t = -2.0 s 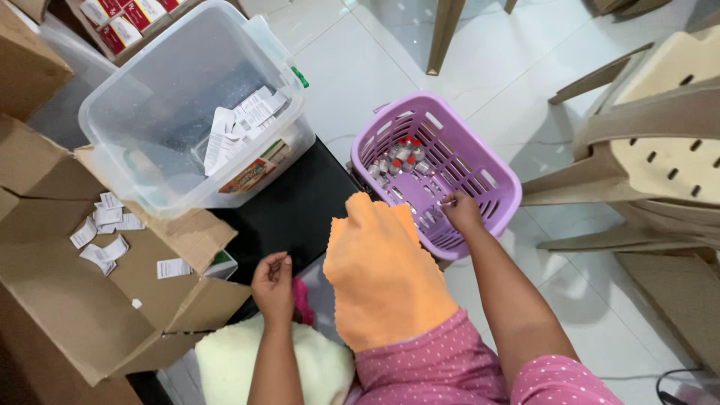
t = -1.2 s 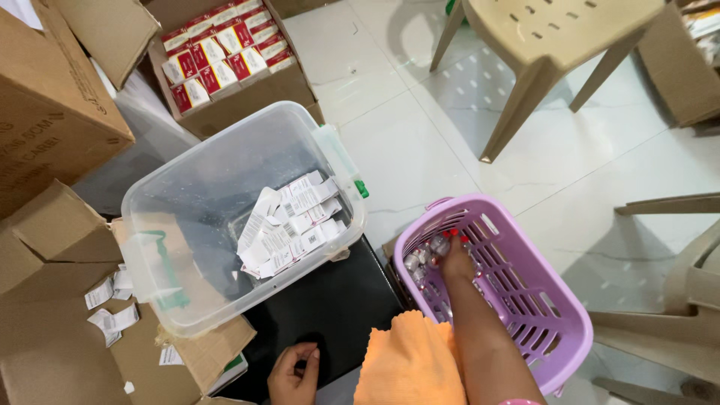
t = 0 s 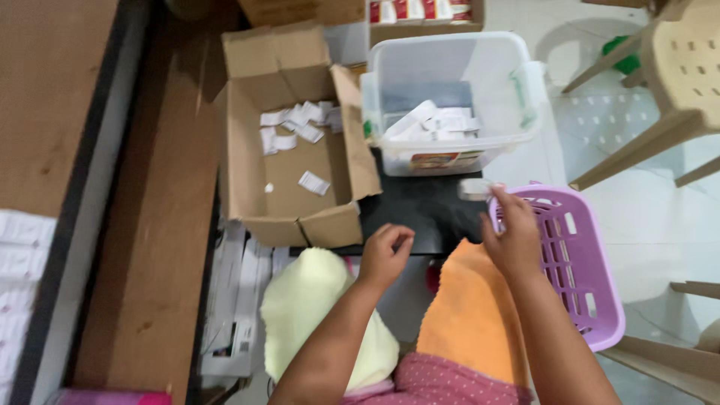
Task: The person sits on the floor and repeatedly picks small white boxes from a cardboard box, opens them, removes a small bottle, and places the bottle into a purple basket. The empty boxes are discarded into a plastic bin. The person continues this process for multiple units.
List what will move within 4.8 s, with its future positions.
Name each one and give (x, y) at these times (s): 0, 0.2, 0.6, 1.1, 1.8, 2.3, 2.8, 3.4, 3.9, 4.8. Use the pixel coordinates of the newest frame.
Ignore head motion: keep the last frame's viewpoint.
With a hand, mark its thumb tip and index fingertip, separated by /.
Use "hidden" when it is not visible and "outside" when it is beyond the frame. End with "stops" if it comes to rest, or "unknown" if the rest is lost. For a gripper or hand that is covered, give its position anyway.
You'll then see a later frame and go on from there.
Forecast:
small clear bottle with red cap: (476, 189) (409, 197) (397, 205) (394, 210) (392, 209) (396, 212) (410, 203) (408, 203) (410, 200) (417, 201)
small folded white leaflet: (314, 182) (314, 182) (314, 182) (314, 182) (321, 192) (366, 191) (399, 203) (406, 208) (407, 204) (412, 205)
small white printed carton: (412, 119) (412, 119) (412, 119) (412, 119) (412, 119) (412, 119) (412, 119) (412, 119) (412, 119) (456, 65)
left hand: (410, 239)/(410, 234) (379, 232)/(377, 228) (312, 196)/(307, 191) (321, 202)/(307, 171) (324, 202)/(312, 187) (372, 195)/(360, 200) (406, 209)/(396, 203) (414, 216)/(407, 193) (419, 206)/(415, 194) (425, 213)/(420, 190)
right hand: (483, 216)/(494, 189) (417, 223)/(413, 190) (403, 226)/(397, 198) (408, 196)/(409, 189) (385, 218)/(386, 196) (397, 209)/(396, 201) (412, 200)/(415, 195) (456, 179)/(470, 170) (439, 114)/(436, 98) (483, 85)/(495, 64)

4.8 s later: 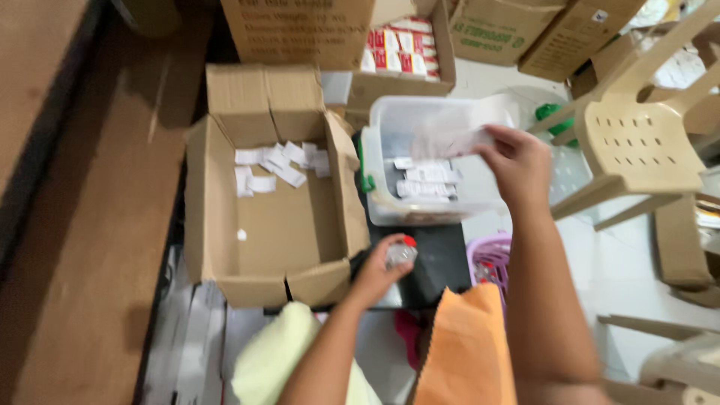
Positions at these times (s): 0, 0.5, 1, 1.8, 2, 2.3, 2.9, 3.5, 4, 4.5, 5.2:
small clear bottle with red cap: (401, 252) (389, 251) (379, 250) hidden hidden hidden hidden hidden hidden hidden hidden
small white printed carton: (456, 128) (422, 229) (411, 221) (398, 257) (392, 257) (380, 250) (389, 250) (380, 252) (383, 251) (371, 245) (407, 264)
left hand: (410, 265)/(403, 240) (388, 255)/(377, 233) (389, 263)/(373, 232) (374, 256)/(347, 223) (380, 251)/(342, 215) (363, 241)/(333, 213) (375, 244)/(339, 220) (363, 239)/(347, 217) (366, 239)/(351, 217) (385, 257)/(325, 219) (417, 285)/(398, 258)
right hand: (479, 149)/(490, 132) (443, 249)/(451, 230) (428, 240)/(437, 223) (421, 263)/(430, 274) (423, 268)/(428, 260) (415, 278)/(426, 260) (411, 268)/(437, 263) (392, 277)/(403, 260) (395, 275)/(403, 260) (394, 285)/(400, 260) (432, 254)/(426, 245)

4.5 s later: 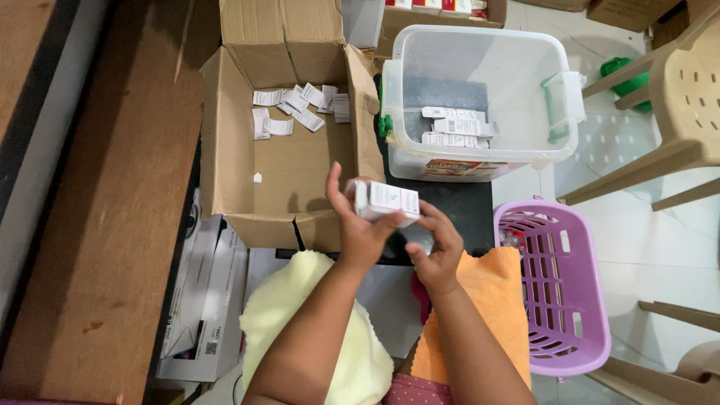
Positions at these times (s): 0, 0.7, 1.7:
small white printed carton: (386, 201) (424, 225) (437, 217)
left hand: (400, 215)/(340, 169) (432, 248)/(414, 218) (432, 232)/(423, 185)
right hand: (406, 245)/(417, 220) (454, 217)/(448, 208) (461, 235)/(434, 205)

